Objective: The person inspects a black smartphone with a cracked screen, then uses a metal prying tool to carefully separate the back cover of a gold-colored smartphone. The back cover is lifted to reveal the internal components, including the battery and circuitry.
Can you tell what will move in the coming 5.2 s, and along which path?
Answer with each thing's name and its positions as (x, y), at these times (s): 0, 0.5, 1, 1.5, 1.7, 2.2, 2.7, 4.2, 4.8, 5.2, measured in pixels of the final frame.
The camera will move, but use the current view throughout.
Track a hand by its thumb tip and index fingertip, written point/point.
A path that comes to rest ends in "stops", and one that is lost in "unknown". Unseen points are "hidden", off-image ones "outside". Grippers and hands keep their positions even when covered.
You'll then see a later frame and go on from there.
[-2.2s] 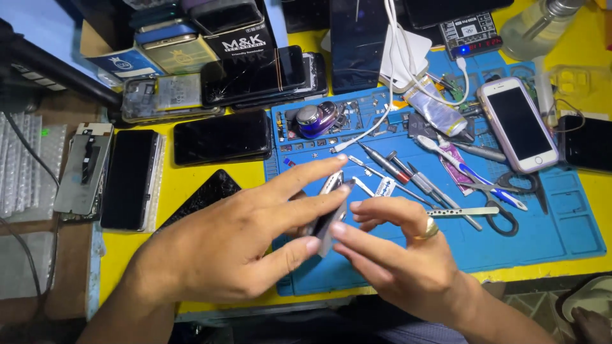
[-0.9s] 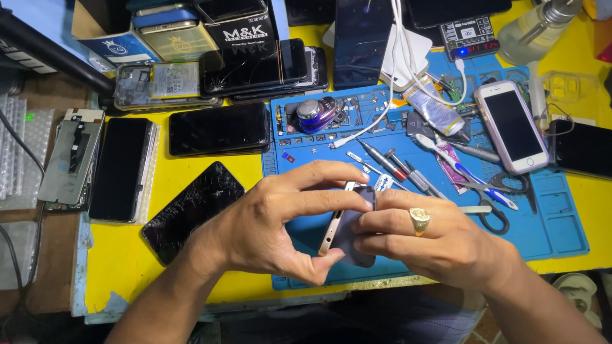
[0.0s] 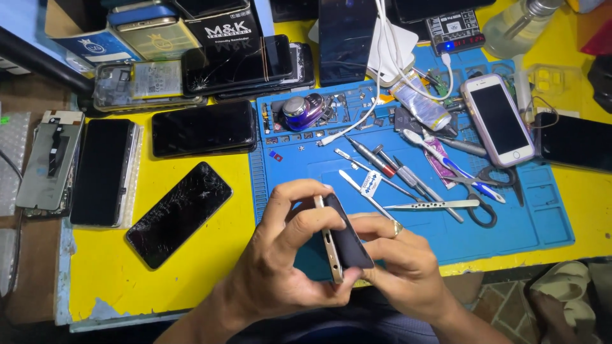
gold smartphone: (332, 239) (340, 235) (335, 236) (329, 244) (328, 248) (333, 246) (343, 247) (329, 251) (322, 250) (319, 247)
gold phone back cover with dark inner side: (348, 234) (353, 229) (351, 223) (342, 228) (336, 236) (343, 230) (355, 236) (368, 217) (364, 229) (349, 238)
left hand: (357, 270)/(338, 219) (365, 260)/(348, 216) (357, 261)/(344, 215) (363, 264)/(335, 225) (356, 270)/(335, 231) (356, 262)/(343, 226) (367, 270)/(353, 230) (355, 282)/(333, 238) (352, 264)/(301, 191) (351, 255)/(309, 184)
right hand: (349, 268)/(348, 256) (359, 268)/(357, 254) (367, 251)/(371, 247) (375, 261)/(351, 245) (352, 275)/(344, 234) (353, 258)/(350, 241) (354, 252)/(348, 231) (366, 212)/(374, 242) (368, 245)/(354, 228) (355, 251)/(347, 244)

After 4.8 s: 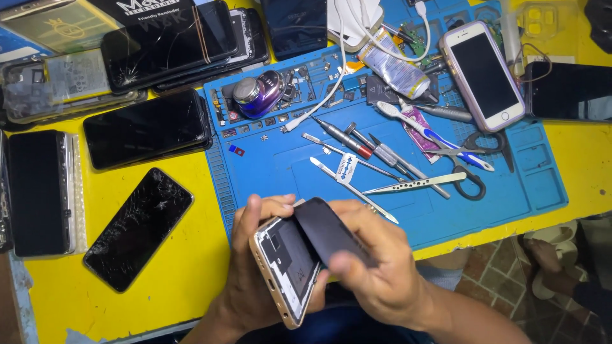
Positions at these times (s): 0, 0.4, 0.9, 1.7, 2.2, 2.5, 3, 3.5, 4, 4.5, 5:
gold smartphone: (287, 266) (285, 261) (285, 251) (287, 258) (289, 271) (293, 273) (286, 268) (280, 262) (285, 261) (281, 263) (279, 264)
gold phone back cover with dark inner side: (333, 235) (323, 238) (339, 213) (340, 222) (349, 221) (354, 218) (344, 220) (321, 233) (339, 211) stops
left hand: (327, 272)/(252, 204) (325, 260)/(263, 191) (321, 255)/(271, 182) (326, 269)/(281, 198) (330, 290)/(282, 221) (334, 288)/(283, 223) (332, 286)/(278, 223) (323, 267)/(274, 212) (327, 270)/(278, 210) (323, 271)/(275, 213) (319, 268)/(274, 214)
right hand: (336, 259)/(324, 232) (331, 253)/(322, 244) (331, 253)/(341, 257) (319, 251)/(325, 214) (322, 238)/(316, 217) (326, 237)/(324, 217) (338, 245)/(335, 248) (331, 251)/(324, 247) (332, 250)/(334, 249) (331, 248)/(339, 254) (330, 246)/(341, 257)

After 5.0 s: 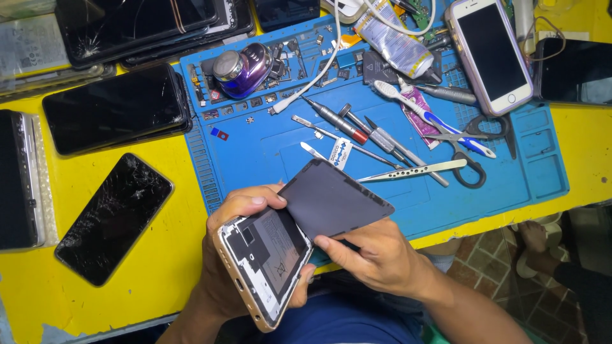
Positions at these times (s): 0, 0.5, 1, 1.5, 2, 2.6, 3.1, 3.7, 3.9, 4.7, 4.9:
gold smartphone: (265, 264) (264, 264) (263, 264) (261, 262) (275, 272) (269, 271) (217, 256) (257, 256) stops
gold phone back cover with dark inner side: (332, 201) (332, 199) (331, 199) (332, 198) (338, 215) (341, 208) (271, 236) (304, 235) (300, 235) (322, 211) (322, 209)
left hand: (309, 266)/(258, 210) (307, 266)/(257, 209) (303, 267)/(256, 211) (299, 266)/(255, 209) (323, 286)/(271, 219) (318, 285)/(255, 226) (254, 266)/(223, 207) (303, 263)/(251, 184) (309, 255)/(254, 183) (296, 256)/(263, 190) (293, 253)/(262, 190)
right hand: (321, 241)/(332, 251) (321, 240)/(335, 252) (319, 239)/(327, 246) (320, 238)/(330, 246) (315, 244)/(312, 230) (311, 234)/(305, 216) (295, 296)/(295, 233) (308, 249)/(299, 228) (312, 249)/(302, 228) (313, 243)/(322, 245) (313, 243)/(320, 244)

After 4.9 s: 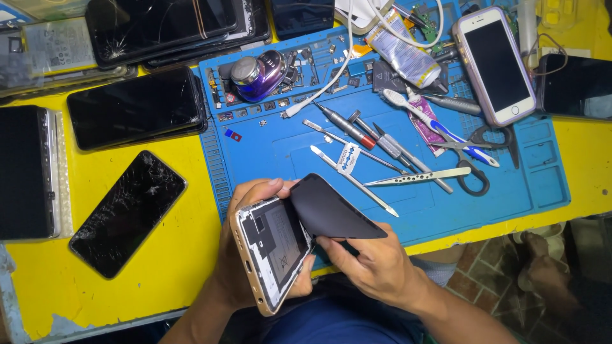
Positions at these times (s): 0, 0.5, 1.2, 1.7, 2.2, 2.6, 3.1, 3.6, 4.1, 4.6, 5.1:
gold smartphone: (274, 251) (273, 250) (271, 250) (276, 255) (280, 259) (280, 255) (284, 257) (284, 265) (286, 261) (286, 254) (289, 254)
gold phone back cover with dark inner side: (332, 210) (333, 209) (332, 209) (316, 228) (331, 216) (333, 211) (342, 199) (329, 210) (336, 204) (339, 193) (340, 191)
left hand: (303, 251)/(278, 188) (301, 254)/(277, 188) (302, 256)/(280, 190) (317, 256)/(280, 199) (321, 252)/(279, 204) (326, 253)/(278, 202) (304, 240)/(277, 204) (327, 266)/(273, 217) (327, 266)/(277, 218) (315, 252)/(276, 218) (331, 258)/(278, 215)
right hand: (323, 242)/(329, 244) (323, 241)/(329, 246) (321, 242)/(321, 242) (324, 246)/(311, 222) (315, 234)/(311, 213) (315, 233)/(316, 224) (313, 227)/(312, 227) (309, 225)/(297, 201) (316, 234)/(313, 226) (317, 224)/(325, 231) (319, 220)/(334, 237)

